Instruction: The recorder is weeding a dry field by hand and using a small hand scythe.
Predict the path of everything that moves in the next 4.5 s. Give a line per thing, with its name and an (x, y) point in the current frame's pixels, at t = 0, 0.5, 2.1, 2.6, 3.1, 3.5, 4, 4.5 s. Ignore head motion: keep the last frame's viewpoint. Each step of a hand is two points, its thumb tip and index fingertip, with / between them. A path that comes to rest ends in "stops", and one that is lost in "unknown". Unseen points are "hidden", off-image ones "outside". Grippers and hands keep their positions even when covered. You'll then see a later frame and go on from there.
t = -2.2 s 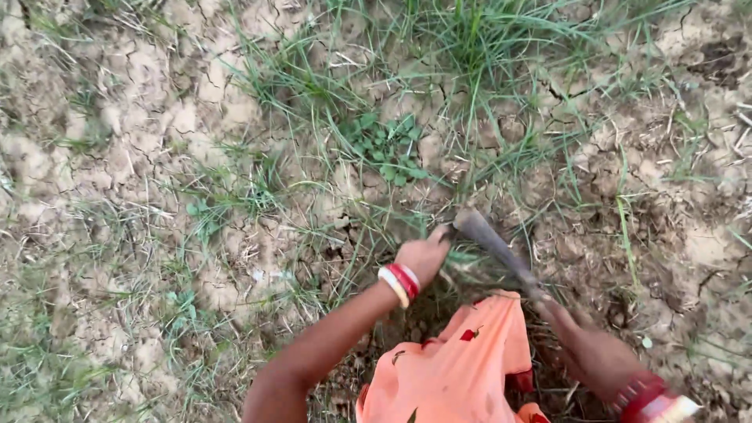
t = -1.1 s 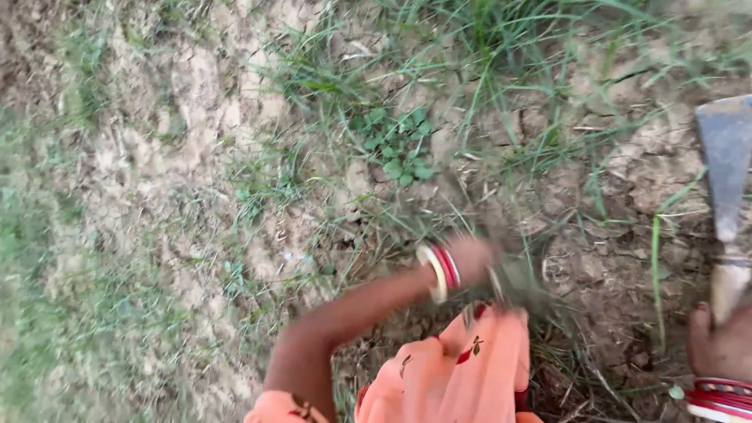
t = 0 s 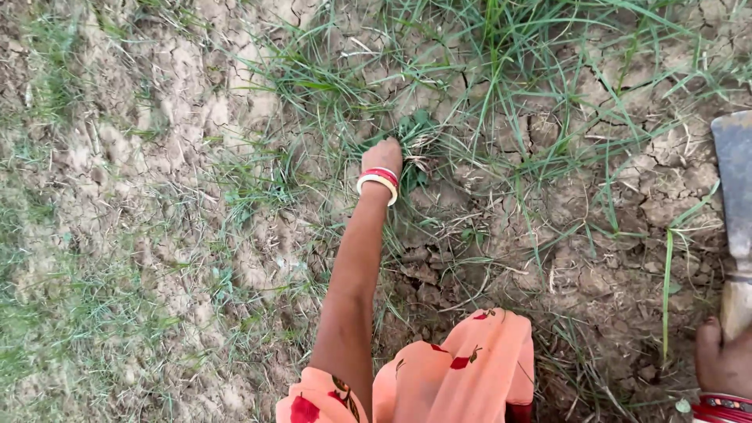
hand scythe with flat blade and wooden handle: (740, 244) (742, 256) hidden (412, 295) (594, 246) (684, 243) (680, 244) (686, 254)
bunch of grass and leafy weeds: (411, 155) (476, 238) (423, 338) (400, 338) (404, 244) (404, 223) (395, 226) (382, 235)
left hand: (390, 147)/(388, 149) (453, 218)/(472, 208) (397, 341)/(388, 334) (382, 351)/(386, 325) (378, 247)/(379, 225) (380, 221)/(380, 222) (375, 218)/(371, 220) (366, 220)/(362, 223)

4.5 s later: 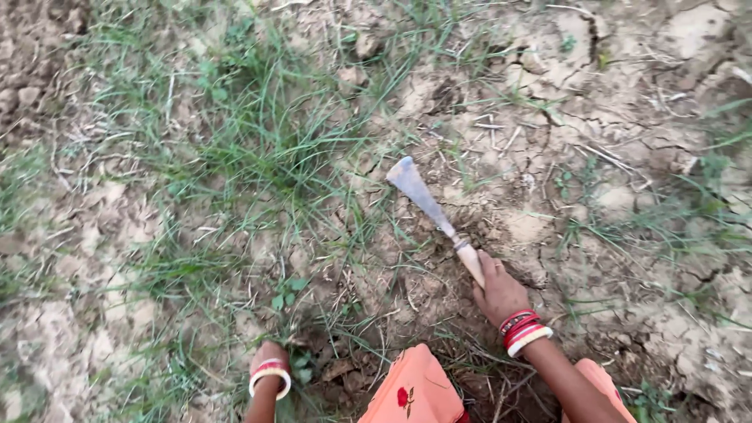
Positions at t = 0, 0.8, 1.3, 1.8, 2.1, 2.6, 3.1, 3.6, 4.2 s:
bunch of grass and leafy weeds: (300, 356) (317, 365) (375, 315) (384, 244) (372, 247) (439, 274) (403, 231) (385, 238) (409, 292)
left hand: (278, 352)/(278, 357) (302, 362)/(305, 355) (350, 306)/(355, 293) (362, 237)/(361, 237) (348, 244)/(349, 246) (409, 250)/(413, 260) (376, 216)/(372, 211) (365, 228)/(366, 228) (399, 298)/(407, 290)
right hand: (476, 284)/(485, 250) (472, 284)/(481, 252) (472, 283)/(482, 249) (474, 285)/(486, 255) (475, 285)/(486, 256) (474, 286)/(483, 255) (472, 287)/(482, 257) (474, 287)/(485, 257) (387, 334)/(403, 285)

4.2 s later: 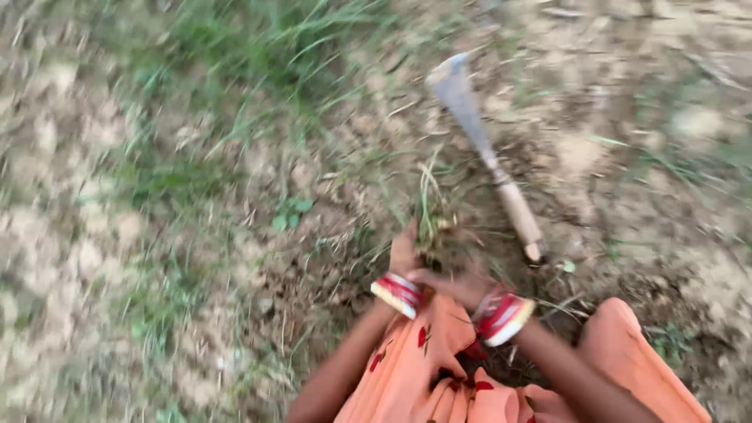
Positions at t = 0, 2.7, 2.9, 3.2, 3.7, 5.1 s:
hand scythe with flat blade and wooden handle: (490, 160) hidden (506, 180) (432, 219) (296, 201) (353, 186)
left hand: (421, 232)/(429, 223) (364, 329)/(370, 317) (369, 320)/(374, 313) (355, 320)/(359, 311) (306, 308)/(310, 305) (216, 278)/(230, 269)
right hand: (414, 278)/(431, 221) (507, 203)/(502, 181) (525, 212)/(516, 184) (494, 254)/(478, 214) (381, 236)/(339, 203) (382, 247)/(385, 215)

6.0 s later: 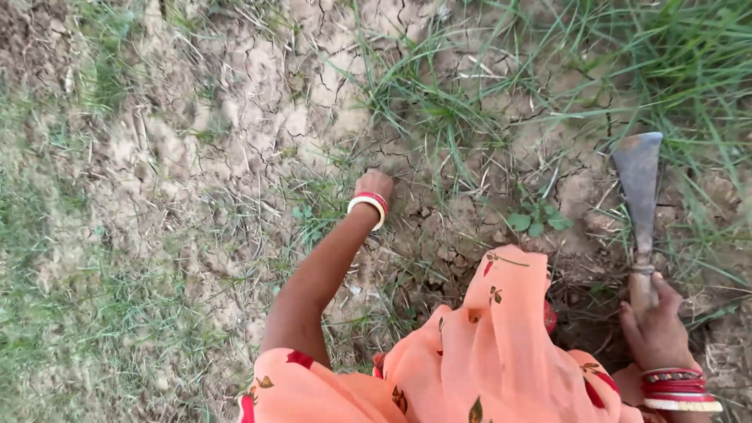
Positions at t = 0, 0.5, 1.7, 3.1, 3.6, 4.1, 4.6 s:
hand scythe with flat blade and wooden handle: (644, 247) (646, 254) (647, 249) (657, 255) outside outside outside
small bunch of thin grass and weeds: hidden hidden hidden hidden hidden (543, 208) (543, 279)
left hand: (382, 182)/(380, 183) (451, 302)/(464, 292) (347, 219)/(342, 221) unknown
right hand: (623, 309)/(663, 283) (624, 312)/(665, 288) (628, 312)/(670, 284) (634, 316)/(669, 285) outside outside outside

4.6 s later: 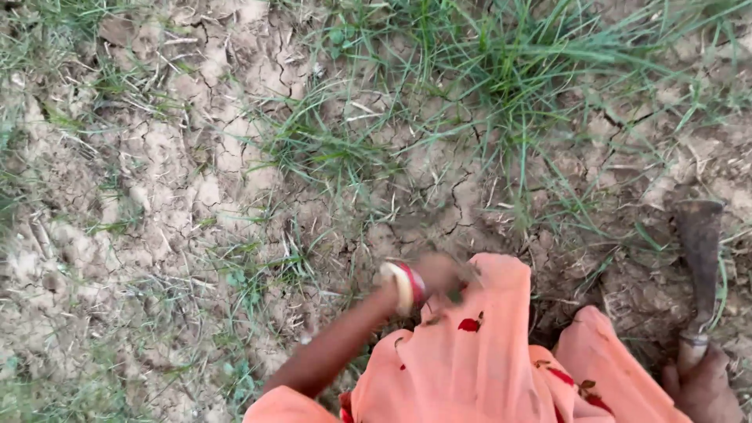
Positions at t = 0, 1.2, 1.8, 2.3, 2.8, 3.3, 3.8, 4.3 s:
hand scythe with flat blade and wooden handle: (703, 313) (703, 314) (508, 259) (381, 216) (566, 164) (663, 186) (664, 182) (673, 182)
small bunch of thin grass and weeds: (458, 280) (380, 184) (394, 286) (376, 287) (359, 192) (373, 151) (355, 119) (400, 142)
left hand: (449, 284)/(463, 271) (368, 182)/(370, 181) (385, 299)/(381, 276) (364, 298)/(364, 280) (345, 190)/(343, 186) (362, 143)/(360, 145) (355, 108)/(350, 83) (381, 135)/(383, 133)
right hand: (667, 371)/(711, 355) (670, 367)/(711, 352) (585, 363)/(562, 279) (395, 260)/(399, 230) (536, 228)/(569, 197) (611, 229)/(648, 224) (615, 224)/(651, 221) (621, 240)/(649, 234)

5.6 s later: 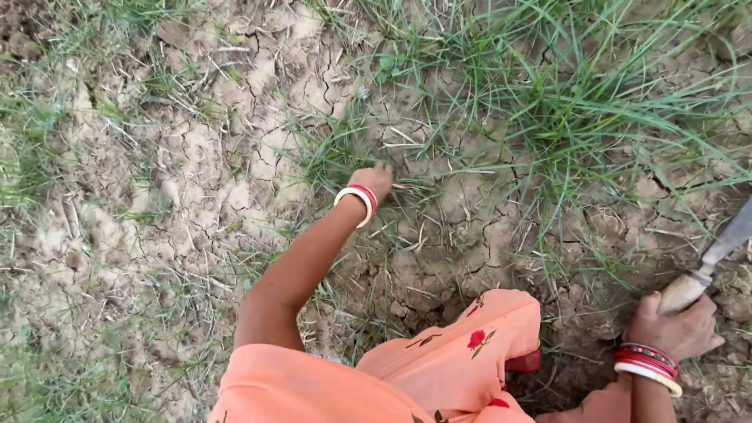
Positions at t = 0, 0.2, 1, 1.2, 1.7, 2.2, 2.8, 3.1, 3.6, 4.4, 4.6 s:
small bunch of thin grass and weeds: (402, 186) (402, 183) (448, 299) (407, 197) (381, 200) (433, 218) (384, 172) (383, 165) (425, 243) (360, 160) (365, 183)
left hand: (386, 177)/(385, 172) (387, 174)/(384, 174) (429, 295)/(434, 287) (397, 185)/(393, 194) (366, 198)/(363, 199) (414, 215)/(417, 203) (371, 162)/(369, 165) (372, 164)/(370, 165) (408, 233)/(409, 230) (346, 149)/(346, 153) (357, 182)/(363, 180)

